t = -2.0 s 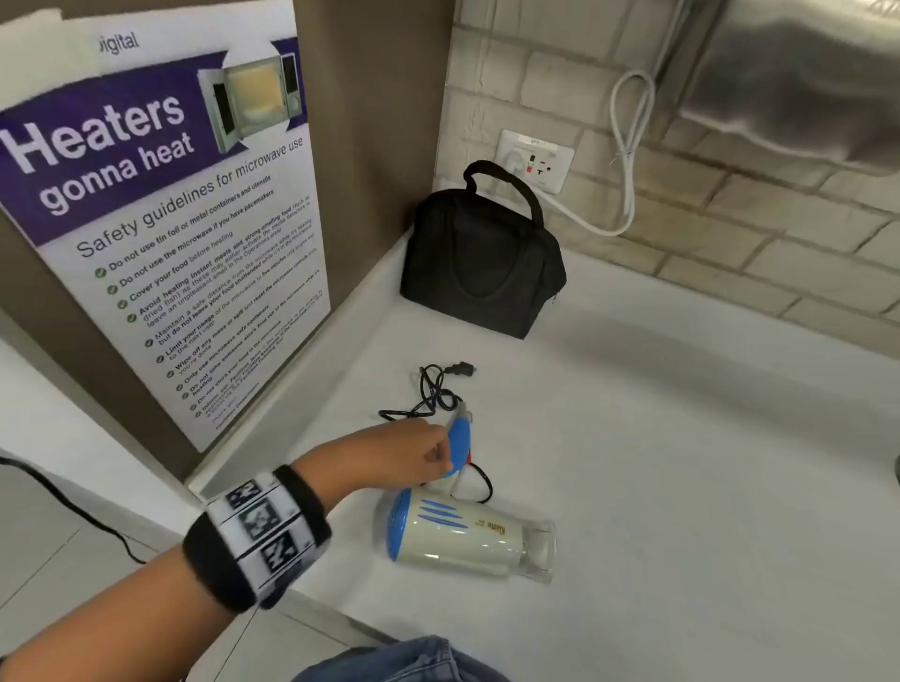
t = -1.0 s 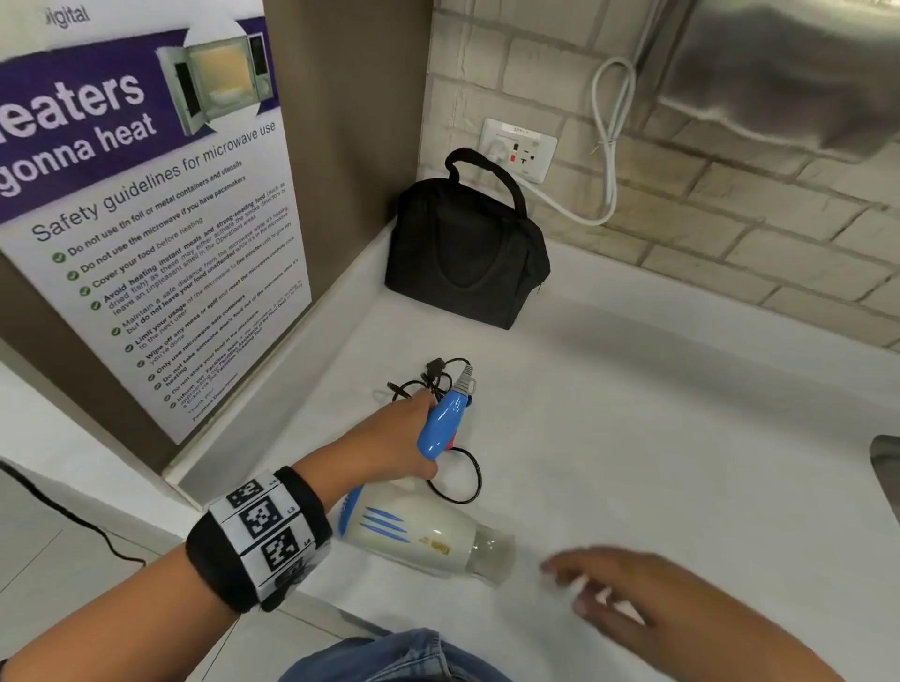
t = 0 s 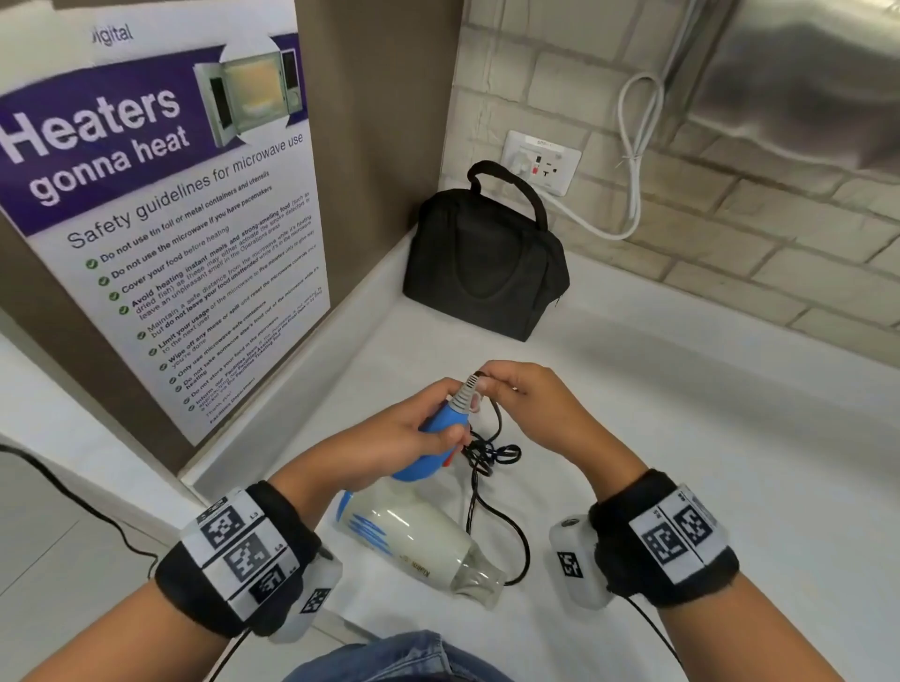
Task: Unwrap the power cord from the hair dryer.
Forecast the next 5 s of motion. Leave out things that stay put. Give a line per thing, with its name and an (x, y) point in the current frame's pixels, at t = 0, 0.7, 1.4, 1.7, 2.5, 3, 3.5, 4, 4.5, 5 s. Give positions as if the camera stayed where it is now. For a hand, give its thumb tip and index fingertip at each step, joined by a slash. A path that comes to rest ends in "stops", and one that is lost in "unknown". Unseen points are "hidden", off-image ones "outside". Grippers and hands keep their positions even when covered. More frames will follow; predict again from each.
white and blue hair dryer: (415, 523) (409, 532) (410, 569) (411, 569) (400, 564) stops
black hair dryer power cord: (488, 453) (504, 439) (500, 430) (472, 430) (466, 399) (465, 397) (452, 394) (445, 412) (451, 403) (457, 401)
left hand: (466, 430)/(481, 407) (447, 369)/(462, 395) (407, 399)/(420, 406) (427, 392)/(438, 395) (375, 392)/(392, 412) (371, 394)/(382, 408) (436, 390)/(443, 401) (397, 411)/(423, 431) (364, 417)/(393, 437) (366, 423)/(389, 446)
right hand: (476, 376)/(470, 396) (481, 371)/(474, 398) (482, 380)/(478, 407) (456, 392)/(452, 411) (491, 414)/(479, 421) (484, 409)/(477, 419) (466, 390)/(452, 406) (464, 410)/(446, 427) (494, 405)/(481, 419) (509, 416)/(499, 430)

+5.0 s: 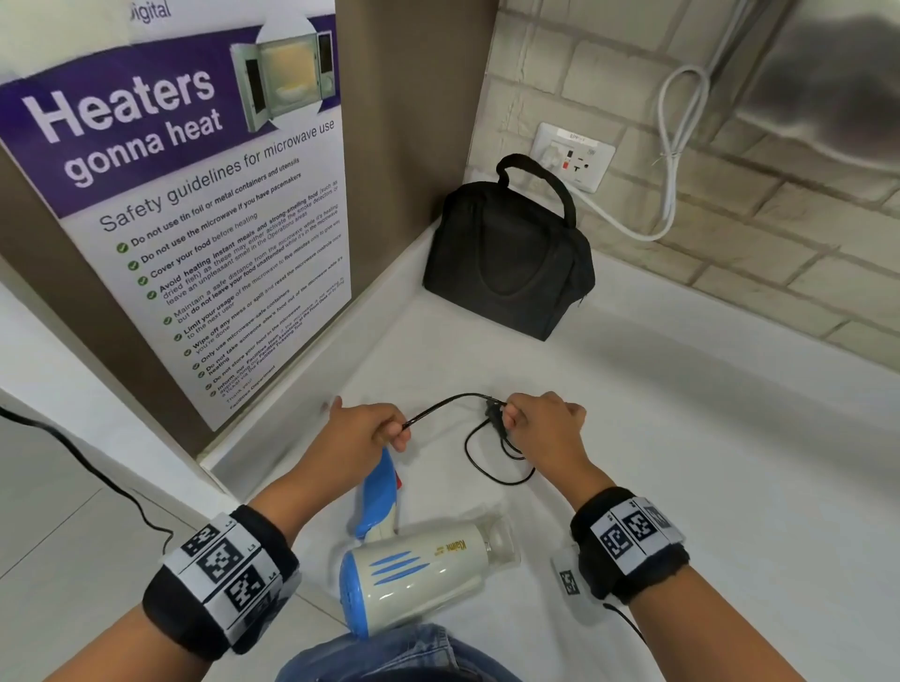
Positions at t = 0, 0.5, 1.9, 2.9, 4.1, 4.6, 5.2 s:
black hair dryer power cord: (475, 399) (479, 413) (466, 414) (472, 410) (463, 396) (497, 411) (485, 417)
left hand: (383, 417)/(405, 441) (443, 406)/(468, 398) (382, 414)/(407, 437) (432, 403)/(444, 425) (378, 406)/(396, 432) (475, 407)/(481, 356) (427, 418)/(446, 436)
right hand: (526, 417)/(516, 431) (513, 428)/(493, 429) (529, 425)/(510, 441) (540, 426)/(518, 432) (536, 414)/(530, 420) (516, 423)/(507, 442) (538, 433)/(517, 437)

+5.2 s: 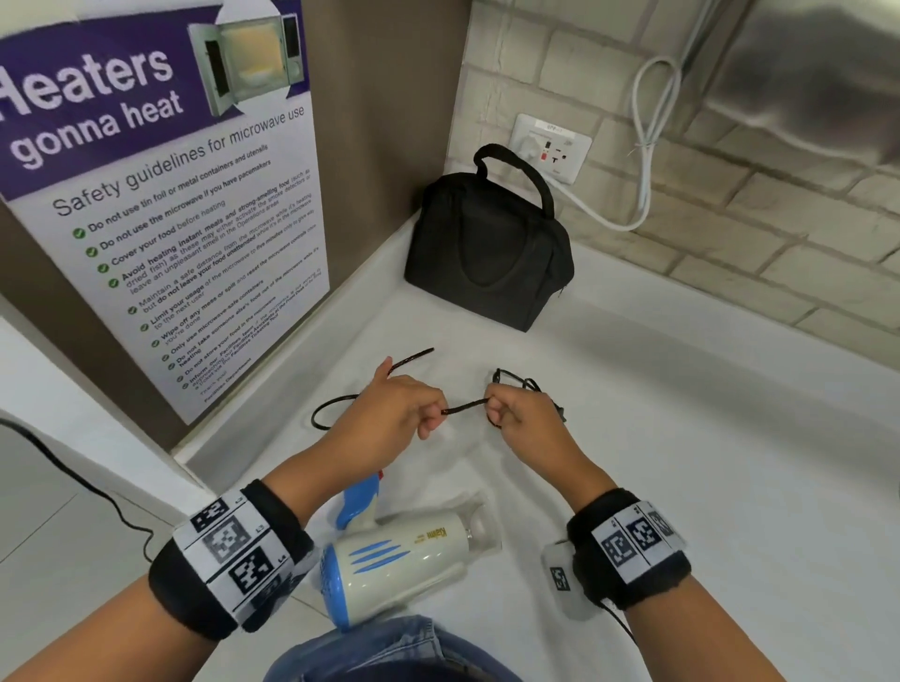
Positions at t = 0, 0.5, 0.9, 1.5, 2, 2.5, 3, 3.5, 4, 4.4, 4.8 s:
black hair dryer power cord: (464, 406) (450, 399) (441, 394) (473, 399) (471, 377) (469, 375) (475, 386) (476, 358) (473, 372) (473, 366) (465, 365)
left hand: (406, 408)/(426, 426) (377, 397)/(402, 419) (370, 391)/(397, 397) (454, 386)/(471, 389) (413, 347)/(435, 355) (414, 364)/(421, 374) (458, 370)/(459, 391) (420, 326)/(426, 344) (459, 365)/(467, 369) (439, 354)/(456, 361) (402, 341)/(421, 343)
right hand: (518, 421)/(497, 425) (519, 417)/(507, 423) (505, 421)/(508, 433) (491, 375)/(473, 423) (490, 436)/(483, 426) (508, 405)/(514, 364) (513, 391)/(526, 363) (553, 419)/(532, 403) (493, 370)/(492, 334) (533, 387)/(504, 389) (543, 409)/(522, 410)

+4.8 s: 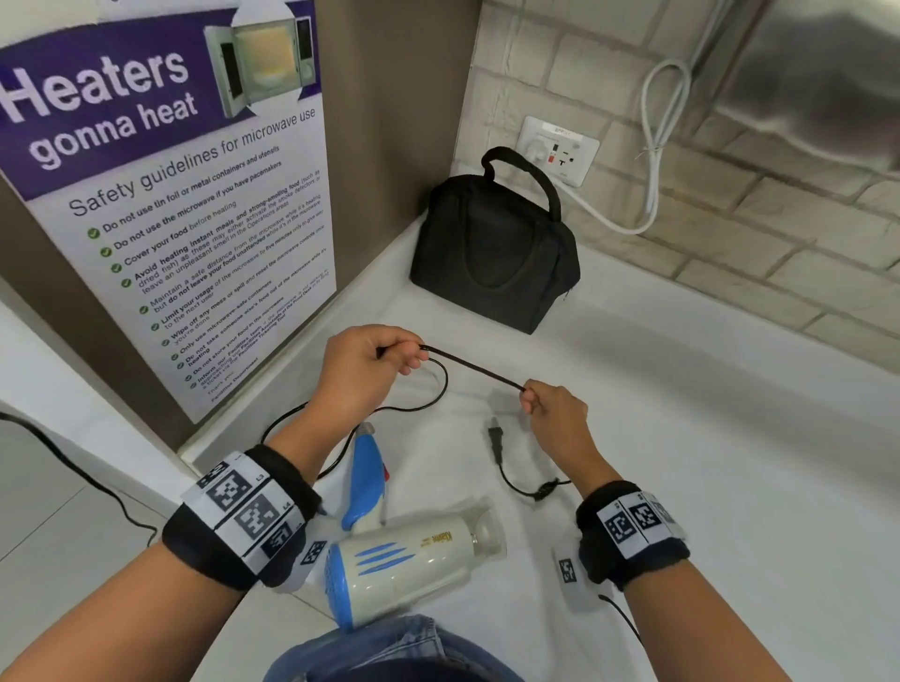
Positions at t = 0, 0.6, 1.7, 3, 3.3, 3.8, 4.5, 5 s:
black hair dryer power cord: (471, 367) (470, 322) (471, 366) (482, 382) (477, 368) (479, 384) (484, 382) (477, 395)
left hand: (409, 342)/(428, 345) (376, 381)/(410, 352) (407, 361)/(429, 381) (473, 363)/(478, 376) (454, 355)/(465, 374) (458, 367)/(483, 369) (475, 340)/(474, 363) (479, 361)/(467, 371)
right hand: (548, 412)/(527, 413) (564, 382)/(543, 388) (535, 397)/(519, 404) (505, 382)/(491, 366) (530, 376)/(512, 372) (509, 394)/(493, 383) (505, 396)/(502, 388) (496, 399)/(505, 406)

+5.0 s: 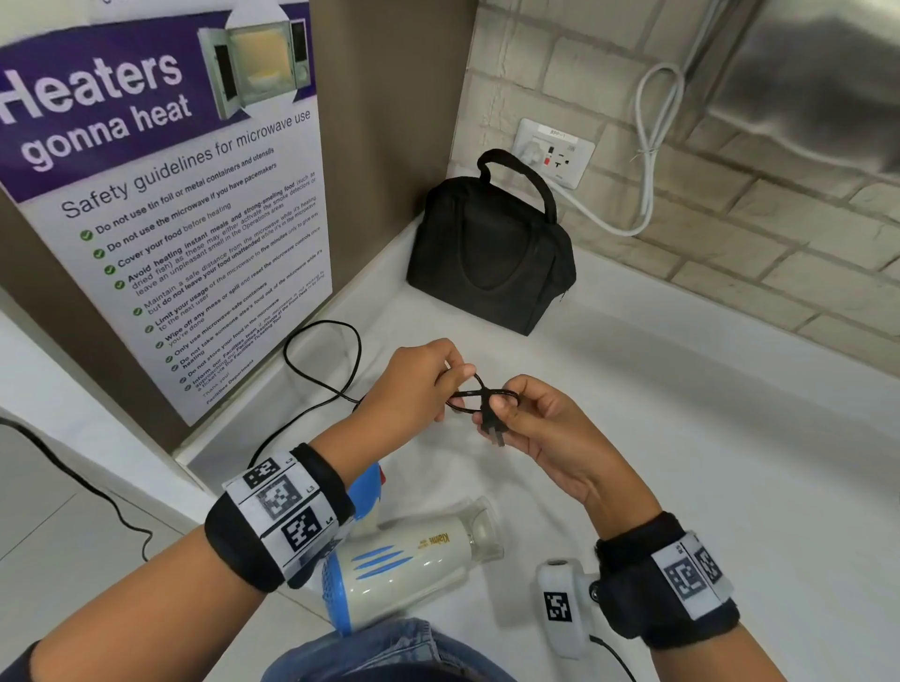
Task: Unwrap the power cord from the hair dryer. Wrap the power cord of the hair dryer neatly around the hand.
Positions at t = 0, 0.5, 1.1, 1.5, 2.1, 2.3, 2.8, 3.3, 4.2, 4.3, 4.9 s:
black hair dryer power cord: (472, 397) (479, 386) (469, 370) (472, 361) (470, 376) (468, 369) (462, 354) (448, 349) (439, 429) (438, 431) (400, 410)
left hand: (475, 362)/(463, 373) (472, 350)/(462, 357) (414, 343)/(433, 355) (433, 336)/(443, 347) (461, 351)/(462, 382) (453, 345)/(454, 375) (415, 323)/(424, 357) (391, 334)/(414, 338) (396, 401)/(412, 408) (367, 405)/(378, 420) (387, 456)/(349, 457)
right hand: (492, 400)/(501, 407) (509, 384)/(515, 391) (534, 377)/(516, 375) (542, 358)/(511, 387) (480, 378)/(476, 402) (480, 366)/(479, 388) (520, 375)/(517, 395) (567, 395)/(569, 399) (574, 436)/(581, 440) (571, 436)/(577, 431) (378, 426)/(363, 419)

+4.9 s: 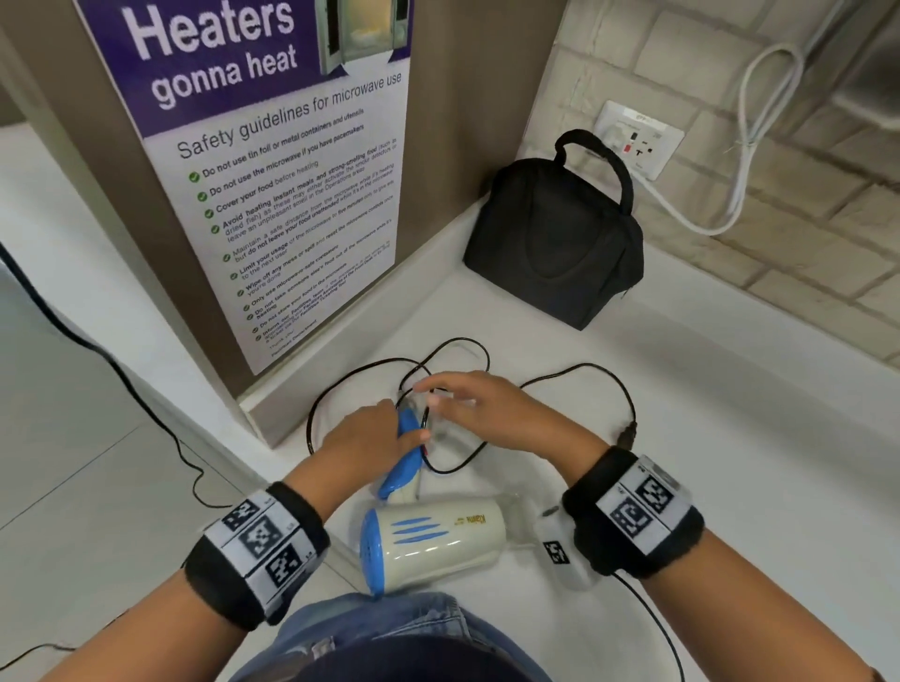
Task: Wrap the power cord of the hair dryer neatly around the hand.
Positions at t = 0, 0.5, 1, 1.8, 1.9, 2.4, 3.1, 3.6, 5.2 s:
white and blue hair dryer: (430, 532) (430, 530) (423, 529) (448, 506) (447, 504) (447, 491) (459, 501) (447, 492) (460, 515)
black hair dryer power cord: (450, 387) (485, 353) (524, 320) (520, 349) (525, 350) (517, 339) (528, 367) (507, 325) (498, 346)
left hand: (431, 431)/(394, 426) (437, 445)/(407, 410) (435, 413)/(430, 386) (520, 301)/(534, 318) (508, 306)/(534, 318) (467, 254)/(515, 265) (531, 259)/(543, 269) (465, 234)/(501, 226) (531, 311)/(560, 253)
right hand: (428, 400)/(412, 391) (488, 355)/(492, 338) (567, 344)/(574, 331) (536, 263)/(475, 319) (540, 272)/(486, 324) (523, 339)/(501, 355) (569, 238)/(489, 241) (509, 327)/(485, 341) (497, 356)/(475, 358)

